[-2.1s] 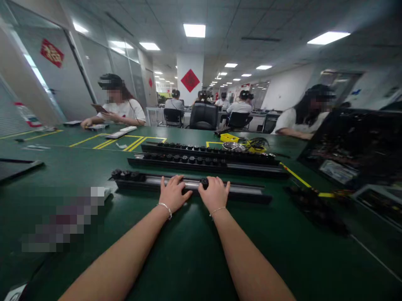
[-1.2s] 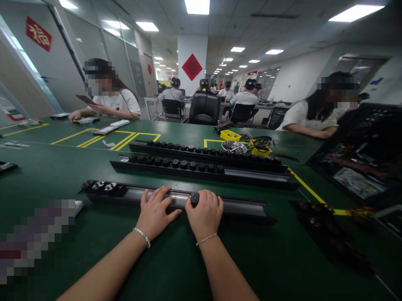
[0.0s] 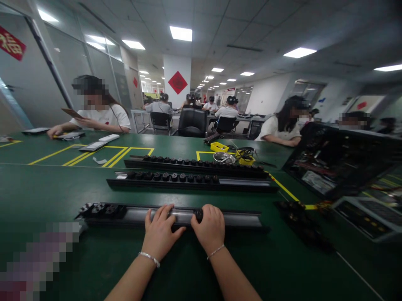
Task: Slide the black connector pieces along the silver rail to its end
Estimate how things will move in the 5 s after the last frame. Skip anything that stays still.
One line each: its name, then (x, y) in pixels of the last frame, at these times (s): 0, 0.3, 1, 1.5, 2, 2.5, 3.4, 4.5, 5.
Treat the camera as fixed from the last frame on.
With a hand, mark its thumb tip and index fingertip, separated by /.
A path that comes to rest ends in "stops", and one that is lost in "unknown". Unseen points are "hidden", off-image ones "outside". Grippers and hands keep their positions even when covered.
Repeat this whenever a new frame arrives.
black round-topped connector piece: (199, 215) (200, 216) (203, 219) (204, 219) (208, 217) (213, 216) (218, 216) (226, 217) (227, 217)
left hand: (181, 227)/(177, 224) (181, 229)/(176, 226) (183, 232)/(177, 228) (183, 232)/(177, 229) (183, 230)/(177, 227) (184, 228)/(178, 226) (181, 229)/(177, 225) (181, 228)/(179, 210) (181, 228)/(180, 210)
right hand: (198, 214)/(201, 214) (198, 216)/(203, 216) (200, 218)/(205, 219) (201, 218)/(206, 216) (205, 217)/(210, 216) (210, 216)/(214, 211) (215, 216)/(218, 212) (222, 217)/(226, 210) (223, 217)/(226, 210)

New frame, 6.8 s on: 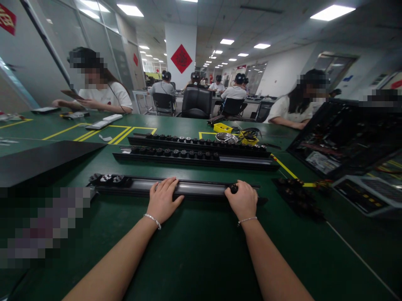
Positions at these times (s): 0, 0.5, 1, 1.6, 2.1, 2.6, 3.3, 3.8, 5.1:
black round-topped connector piece: (234, 189) (236, 188) (237, 189) (239, 189) (242, 189) (246, 189) (250, 189) (253, 189) (258, 190)
right hand: (230, 188)/(233, 187) (232, 189)/(235, 184) (233, 189)/(236, 183) (235, 189)/(238, 182) (239, 189)/(241, 182) (242, 189)/(244, 183) (247, 189)/(249, 183) (248, 189)/(252, 183) (254, 189)/(257, 183)

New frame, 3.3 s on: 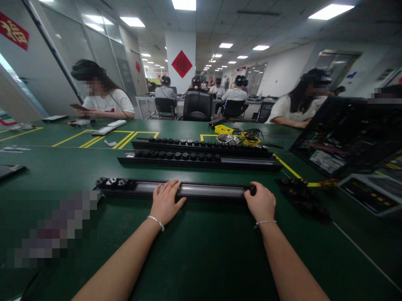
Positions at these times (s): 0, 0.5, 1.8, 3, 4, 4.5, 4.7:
black round-topped connector piece: (252, 190) (256, 190) (261, 191) (267, 191) (290, 191) (338, 216) (330, 211)
right hand: (249, 190)/(251, 184) (251, 190)/(254, 184) (256, 190)/(260, 183) (262, 191)/(265, 185) (284, 191)/(292, 185) (338, 212)/(344, 214) (331, 204)/(334, 208)

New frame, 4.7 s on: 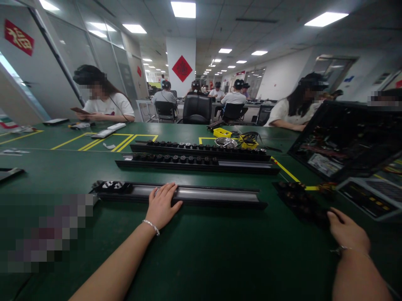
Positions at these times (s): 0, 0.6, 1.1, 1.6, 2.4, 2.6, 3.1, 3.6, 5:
black connector piece with white face: (127, 188) hidden hidden hidden (135, 187) (135, 187) (137, 187) (139, 188) (143, 188)
left hand: (179, 201)/(178, 186) (147, 180)/(137, 171) (139, 185)/(134, 178) (139, 185)/(139, 178) (137, 187)/(132, 178) (135, 187)/(134, 179) (140, 187)/(135, 179) (141, 187)/(136, 177) (148, 188)/(143, 181)
right hand: (329, 208)/(333, 212) (245, 199)/(247, 186) (229, 194)/(231, 186) (215, 194)/(215, 185) (199, 201)/(200, 189) (200, 201)/(201, 189) (200, 201)/(200, 191) stops

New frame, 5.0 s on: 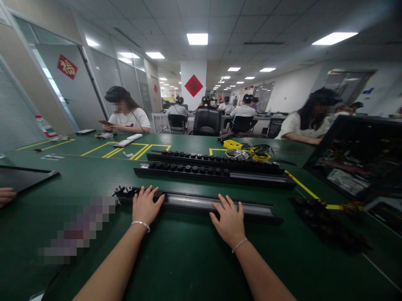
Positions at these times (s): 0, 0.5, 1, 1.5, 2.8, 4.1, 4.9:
black connector piece with white face: (158, 195) (159, 195) (160, 195) (162, 195) (164, 195) (167, 195) (170, 196)
left hand: (162, 196)/(157, 188) (163, 195)/(159, 188) (164, 196)/(160, 188) (165, 196)/(162, 189) (167, 197)/(163, 189) (170, 197)/(166, 188) (172, 197)/(167, 189)

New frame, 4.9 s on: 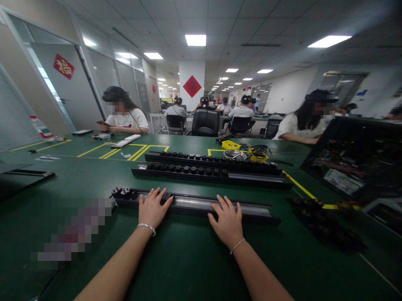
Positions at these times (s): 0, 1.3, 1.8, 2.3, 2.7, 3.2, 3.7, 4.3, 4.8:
black connector piece with white face: (168, 197) (171, 197) (174, 198) (175, 197) (177, 198) (179, 198) stops
left hand: (171, 199)/(165, 190) (174, 201)/(168, 191) (175, 201)/(171, 192) (177, 203)/(172, 192) (178, 204)/(173, 192) (179, 205)/(176, 194) (182, 208)/(178, 195) unknown

